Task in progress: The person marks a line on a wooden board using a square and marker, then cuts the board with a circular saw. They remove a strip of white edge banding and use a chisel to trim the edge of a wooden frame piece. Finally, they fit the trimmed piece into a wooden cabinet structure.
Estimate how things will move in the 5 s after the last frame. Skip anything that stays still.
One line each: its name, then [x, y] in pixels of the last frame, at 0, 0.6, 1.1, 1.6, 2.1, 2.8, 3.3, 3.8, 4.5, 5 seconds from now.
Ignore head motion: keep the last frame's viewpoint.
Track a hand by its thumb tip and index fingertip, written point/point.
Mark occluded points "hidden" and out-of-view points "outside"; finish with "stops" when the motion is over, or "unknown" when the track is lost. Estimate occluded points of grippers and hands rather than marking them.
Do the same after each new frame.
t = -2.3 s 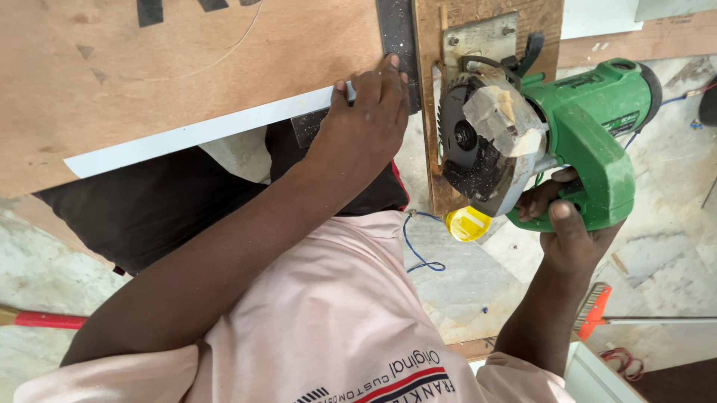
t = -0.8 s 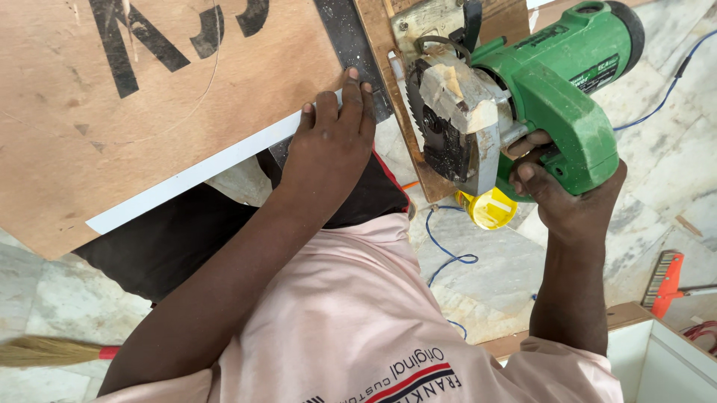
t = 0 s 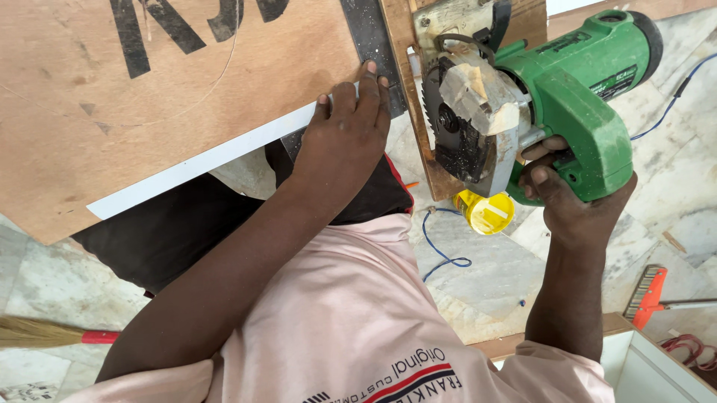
green circular saw: [527, 106] [525, 106] [526, 101] [533, 98] [533, 95] [527, 114] [530, 111] [532, 107] [531, 97] [530, 89]
right hand: [536, 164]/[551, 142] [540, 165]/[553, 151] [544, 162]/[555, 148] [553, 162]/[565, 144] [553, 163]/[566, 145] [554, 170]/[565, 148] [553, 173]/[565, 153] [556, 173]/[569, 160] [556, 166]/[566, 155] [555, 156]/[565, 143]

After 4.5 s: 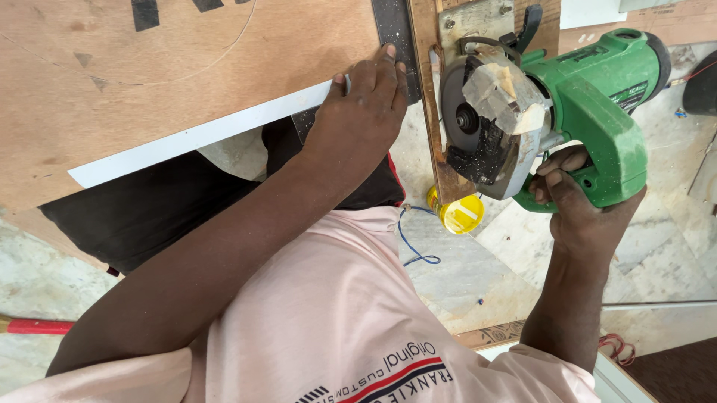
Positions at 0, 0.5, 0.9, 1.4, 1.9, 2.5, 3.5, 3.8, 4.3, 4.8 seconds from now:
green circular saw: [540, 106] [540, 97] [541, 91] [541, 81] [540, 75] [536, 66] [610, 120] [608, 152] [506, 120] [468, 128]
black metal try square: [395, 38] [396, 40] [396, 40] [398, 42] [398, 43] [396, 42] [401, 35] [416, 35] [424, 37] [428, 34]
white edge banding strip: [241, 121] [241, 123] [244, 125] [247, 126] [251, 127] [250, 125] [264, 114] [291, 108] [320, 102] [335, 100]
left hand: [368, 104]/[397, 62] [372, 106]/[395, 65] [369, 108]/[396, 68] [377, 108]/[398, 68] [377, 111]/[399, 72] [375, 112]/[396, 73] [371, 106]/[399, 66] [383, 104]/[413, 67] [394, 106]/[410, 81] [396, 112]/[417, 80]
right hand: [557, 175]/[568, 165] [557, 165]/[569, 154] [558, 161]/[571, 147] [559, 151]/[573, 140] [562, 145]/[575, 136] [559, 138]/[570, 128] [656, 185]/[668, 151] [631, 193]/[633, 178] [524, 156]/[518, 145] [477, 157]/[474, 154]

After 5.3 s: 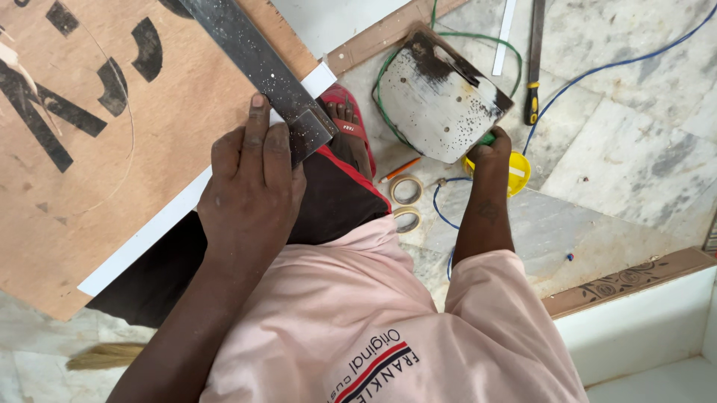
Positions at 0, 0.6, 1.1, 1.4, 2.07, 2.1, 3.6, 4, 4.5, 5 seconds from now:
green circular saw: [443, 96] [471, 76] [472, 67] [443, 99] stops
black metal try square: [264, 73] [261, 76] [266, 75] [261, 84] [141, 143] [116, 162] [120, 273] [57, 343] stops
white edge banding strip: [202, 186] [198, 191] [196, 189] [193, 198] [161, 220] [145, 235] [355, 67] [241, 142] [185, 177] [158, 230]
left hand: [289, 157]/[277, 123] [289, 162]/[274, 128] [288, 163]/[273, 127] [285, 167]/[267, 136] [213, 236]/[157, 194] [195, 255]/[132, 213] [102, 254]/[98, 257] [245, 226]/[195, 168] [177, 192]/[182, 170] [156, 245]/[166, 220]
right hand: [491, 119]/[481, 107] [495, 124]/[487, 115] [505, 128]/[486, 102] [431, 135]/[423, 133] [306, 39]/[312, 15] [308, 38]/[314, 16] outside outside [326, 42]/[318, 42] [265, 133]/[251, 86]

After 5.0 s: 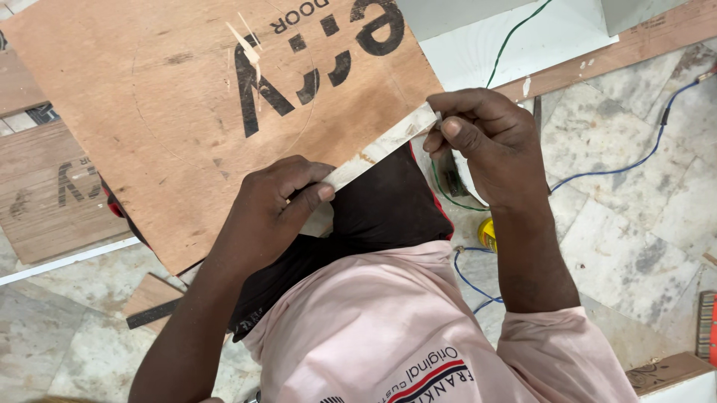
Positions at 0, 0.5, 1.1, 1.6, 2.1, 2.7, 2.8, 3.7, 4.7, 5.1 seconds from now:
white edge banding strip: [336, 179] [345, 191] [318, 243] [306, 257] [321, 252] [322, 248] [321, 248] [358, 182] [320, 256] [315, 261]
left hand: [330, 191]/[333, 178] [345, 197]/[349, 177] [375, 183]/[377, 180] [367, 186]/[372, 173] [374, 181]/[376, 171] [371, 183]/[376, 173] [370, 184]/[377, 174] [369, 187]/[367, 170] [369, 184]/[374, 173] [368, 183]/[370, 168]
right hand: [447, 122]/[436, 100] [425, 128]/[419, 121] [409, 133]/[405, 122] [407, 138]/[404, 137] [396, 149]/[406, 149] [387, 157]/[389, 155] [387, 160]/[387, 156] [379, 149]/[396, 153] [395, 147]/[408, 146] [383, 150]/[398, 141]

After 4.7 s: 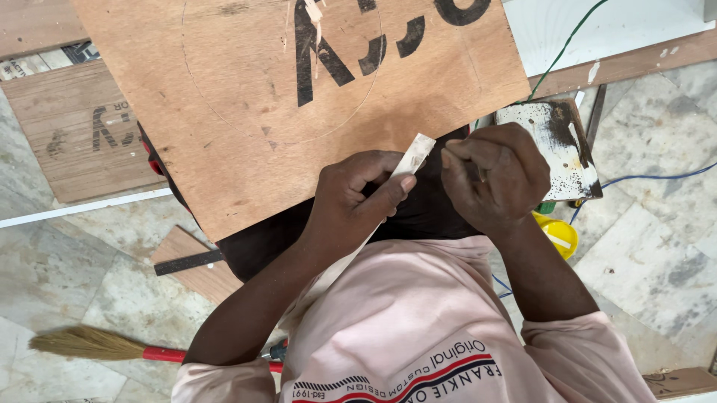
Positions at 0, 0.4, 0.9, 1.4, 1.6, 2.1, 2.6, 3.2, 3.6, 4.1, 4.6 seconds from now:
white edge banding strip: [350, 255] [345, 261] [403, 169] [401, 170] [347, 266] [349, 273] [345, 272] [323, 260] [317, 266] stops
left hand: [409, 182]/[414, 169] [409, 181]/[411, 164] [412, 178]/[414, 160] [412, 177]/[411, 158] [415, 173]/[406, 166] [414, 166]/[400, 171] [414, 171]/[404, 167] [374, 173]/[369, 169] [365, 176]/[362, 168] [362, 182]/[367, 172] [353, 183]/[363, 172]
right hand: [442, 143]/[460, 145] [429, 145]/[449, 139] [423, 146]/[438, 149] [412, 144]/[429, 135] [417, 138]/[433, 138] [426, 119]/[440, 127] [415, 133]/[434, 132] [678, 4]/[690, 21] [507, 160]/[509, 158] [464, 128]/[455, 113] [382, 130]/[396, 125]

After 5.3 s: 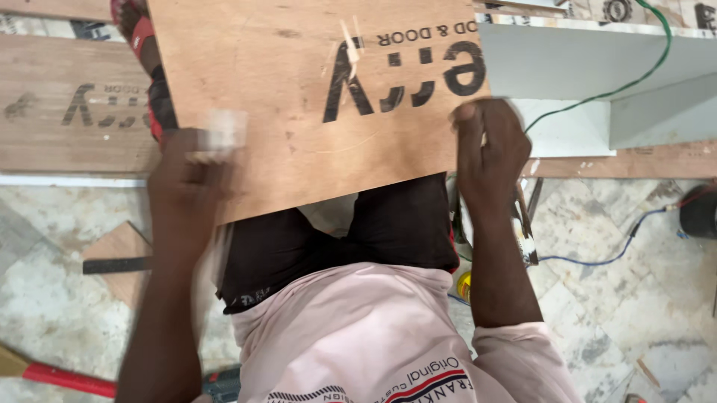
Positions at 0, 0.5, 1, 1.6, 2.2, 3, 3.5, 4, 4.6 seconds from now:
white edge banding strip: [222, 235] [183, 243] [185, 191] [195, 182] [125, 142] [192, 192] [210, 205] hidden hidden
plywood board with black lettering: [323, 92] [321, 91] [354, 50] [358, 2] outside [258, 63] [294, 114] [359, 63] outside
left hand: [229, 154]/[226, 149] [171, 145]/[176, 152] [209, 77]/[210, 90] [217, 74]/[227, 84] [115, 39]/[114, 34] unknown
right hand: [465, 111]/[464, 121] [473, 96]/[477, 114] [528, 104]/[523, 136] [572, 92]/[564, 102] [175, 133]/[180, 134] [247, 156]/[255, 146] [269, 127]/[275, 127] outside outside

